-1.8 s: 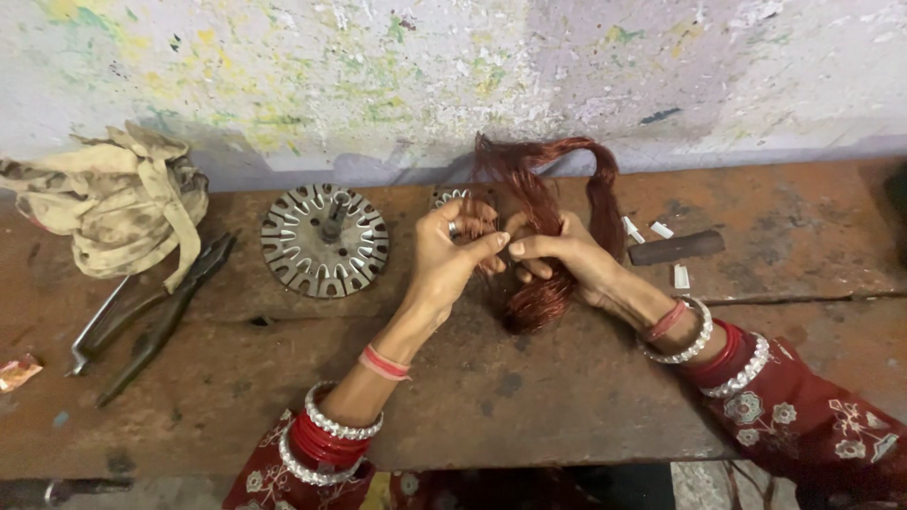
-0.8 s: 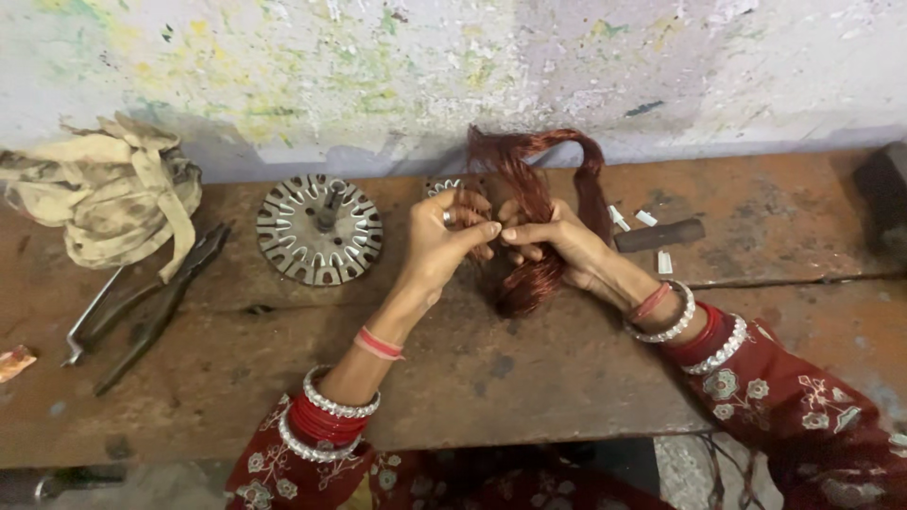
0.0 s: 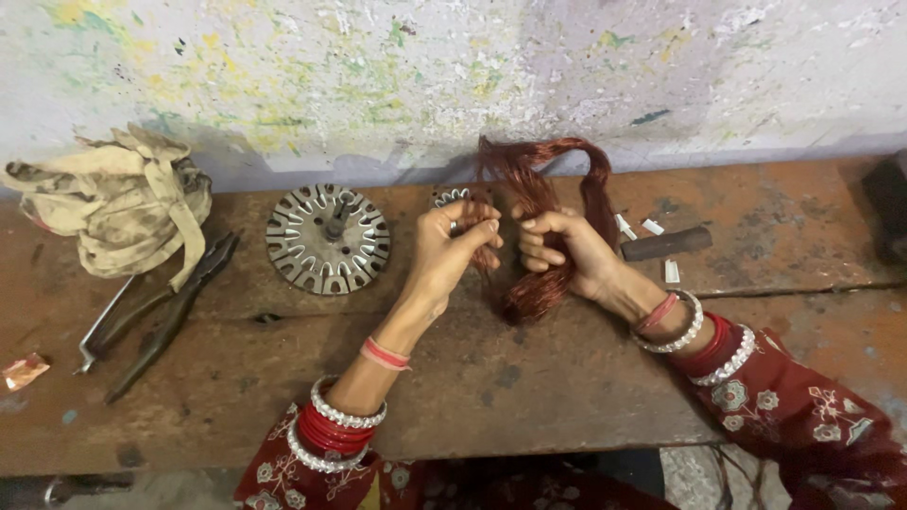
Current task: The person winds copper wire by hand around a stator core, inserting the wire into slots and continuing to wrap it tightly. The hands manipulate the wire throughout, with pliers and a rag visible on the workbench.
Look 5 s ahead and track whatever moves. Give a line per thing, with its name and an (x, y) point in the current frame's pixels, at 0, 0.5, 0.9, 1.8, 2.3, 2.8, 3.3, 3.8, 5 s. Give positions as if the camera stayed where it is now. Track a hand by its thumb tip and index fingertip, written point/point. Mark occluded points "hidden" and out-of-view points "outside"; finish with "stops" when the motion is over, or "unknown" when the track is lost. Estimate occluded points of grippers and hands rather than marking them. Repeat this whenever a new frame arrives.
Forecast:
right hand: (531, 224)/(523, 222) (518, 237)/(512, 224) (512, 247)/(507, 228) (529, 241)/(517, 229) (535, 239)/(522, 224) (537, 236)/(530, 234) (531, 228)/(523, 228) (513, 240)/(512, 239) (527, 217)/(551, 242)

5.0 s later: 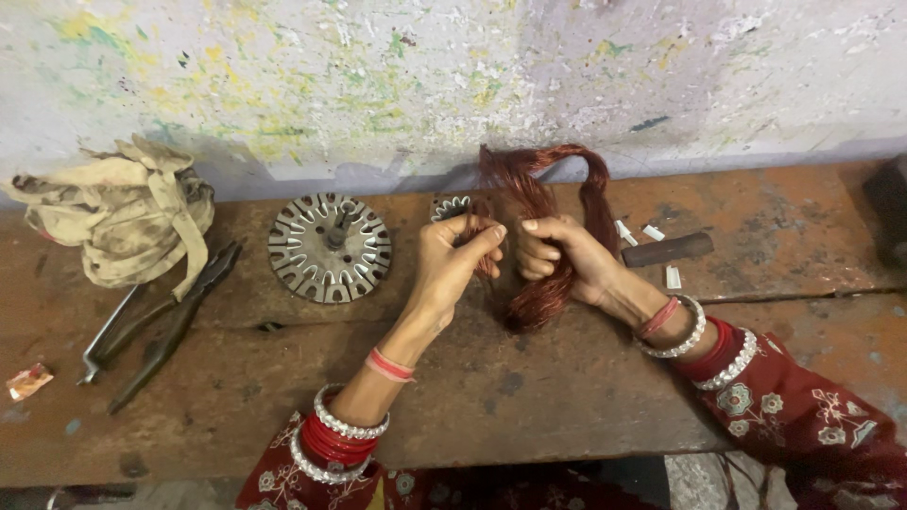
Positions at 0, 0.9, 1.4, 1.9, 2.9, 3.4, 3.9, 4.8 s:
right hand: (527, 223)/(551, 248) (515, 246)/(515, 246) (514, 246)/(516, 248) (531, 236)/(530, 237) (518, 232)/(512, 238) (524, 226)/(540, 238) (541, 213)/(555, 232) (516, 230)/(519, 239)

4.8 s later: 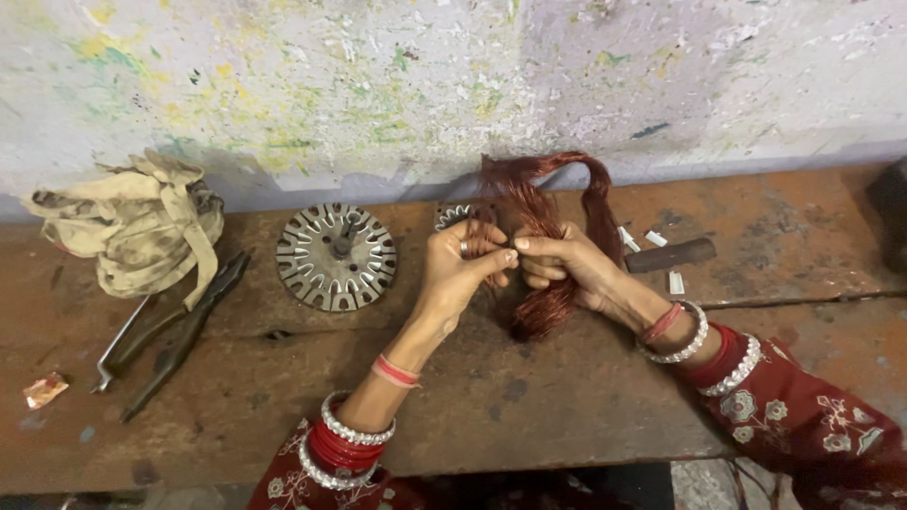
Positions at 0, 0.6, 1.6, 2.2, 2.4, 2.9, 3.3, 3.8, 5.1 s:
left hand: (509, 253)/(504, 239) (511, 251)/(505, 238) (501, 239)/(503, 237) (512, 256)/(507, 233) (512, 254)/(506, 229) (486, 236)/(493, 231) (508, 249)/(505, 235) (516, 255)/(507, 229) (514, 258)/(509, 224)
right hand: (519, 240)/(522, 249) (523, 234)/(526, 247) (541, 215)/(532, 233) (520, 241)/(513, 243) (522, 233)/(521, 240) (538, 219)/(532, 230) (532, 227)/(544, 240) (522, 239)/(524, 244) (522, 244)/(522, 247)

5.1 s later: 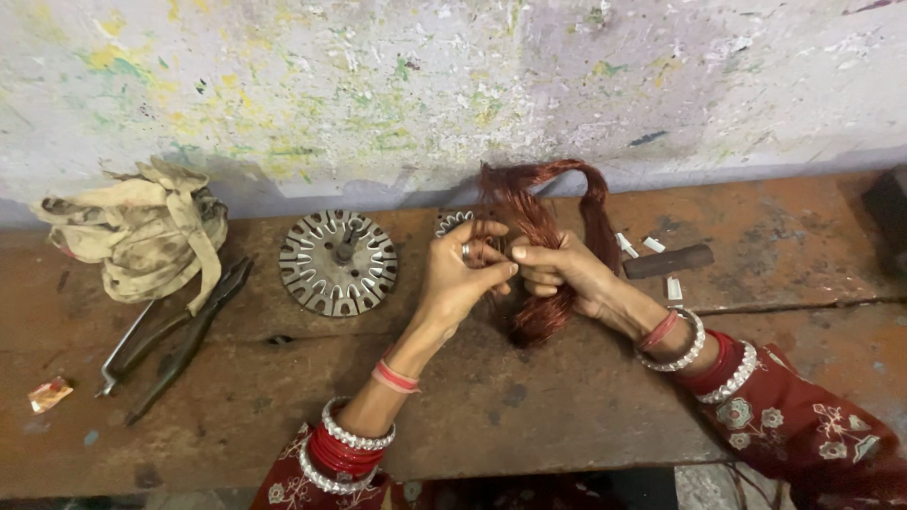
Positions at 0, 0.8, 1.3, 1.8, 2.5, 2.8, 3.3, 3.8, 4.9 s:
left hand: (512, 266)/(506, 232) (511, 262)/(504, 226) (505, 256)/(504, 237) (513, 265)/(506, 230) (499, 246)/(500, 231) (496, 241)/(502, 235) (514, 264)/(503, 225) (514, 264)/(504, 224) (506, 259)/(499, 224)
right hand: (520, 252)/(520, 255) (524, 245)/(526, 247) (535, 228)/(553, 252) (530, 229)/(535, 243) (533, 231)/(528, 242) (539, 220)/(538, 238) (523, 245)/(518, 248) (521, 247)/(520, 252) (517, 245)/(529, 255)

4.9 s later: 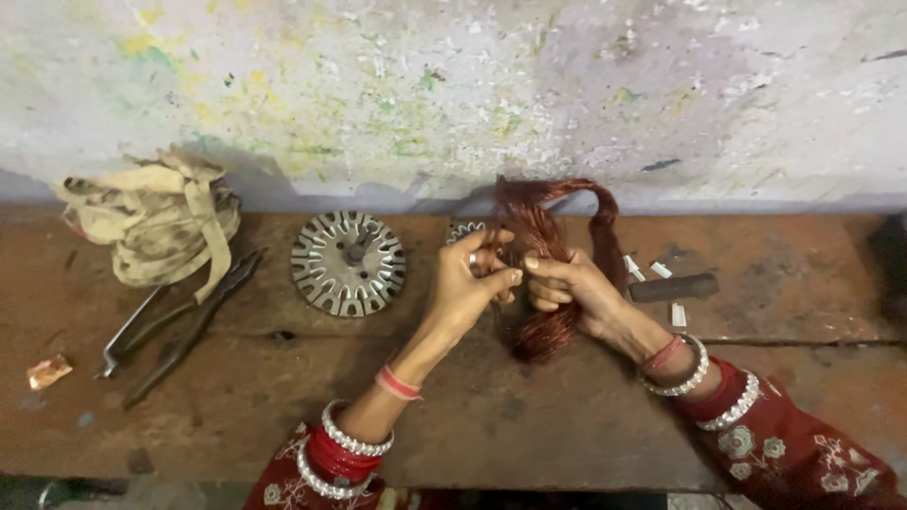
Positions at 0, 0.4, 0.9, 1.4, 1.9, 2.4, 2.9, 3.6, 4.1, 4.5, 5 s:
right hand: (529, 259)/(540, 270) (533, 254)/(531, 264) (535, 250)/(534, 261) (548, 240)/(548, 259) (528, 263)/(534, 270) (532, 258)/(538, 271) (528, 262)/(530, 270) (543, 248)/(535, 262) (528, 259)/(540, 272) stops

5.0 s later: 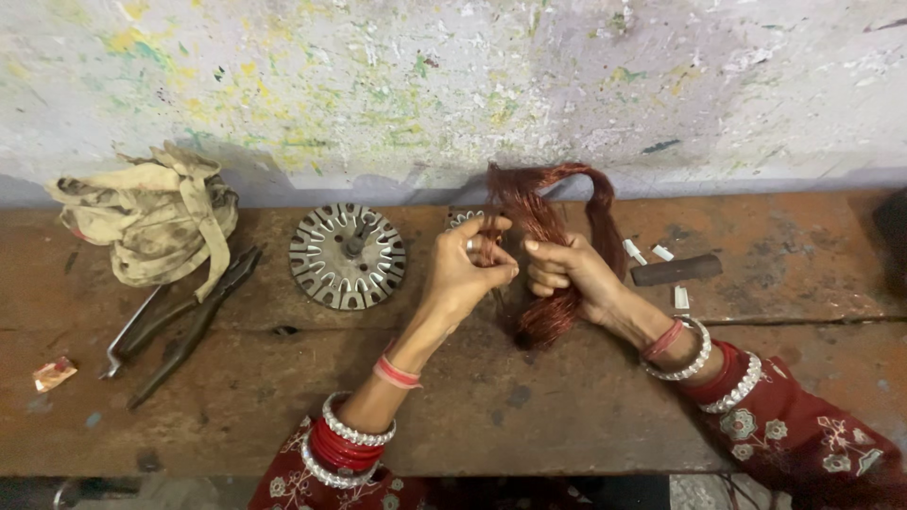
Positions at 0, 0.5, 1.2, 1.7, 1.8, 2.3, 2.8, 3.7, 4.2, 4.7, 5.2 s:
copper wire bundle: (544, 225) (544, 226) (543, 226) (545, 223) (545, 223) (544, 228) (546, 223) (548, 228) (547, 229) (557, 218) (562, 219)
left hand: (511, 270)/(506, 225) (514, 267)/(508, 229) (506, 261)/(503, 232) (508, 268)/(505, 235) (508, 268)/(506, 235) (518, 270)/(510, 223) (513, 267)/(507, 224) (520, 267)/(513, 226) (528, 270)/(519, 224) (503, 241)/(507, 234) (512, 255)/(514, 238)
right hand: (528, 244)/(544, 255) (528, 247)/(528, 255) (531, 241)/(534, 253) (543, 227)/(537, 244) (546, 227)/(537, 244) (526, 250)/(533, 260) (544, 232)/(534, 245) (530, 251)/(517, 252) (527, 254)/(526, 257) (551, 225)/(550, 240) (549, 227)/(562, 245)

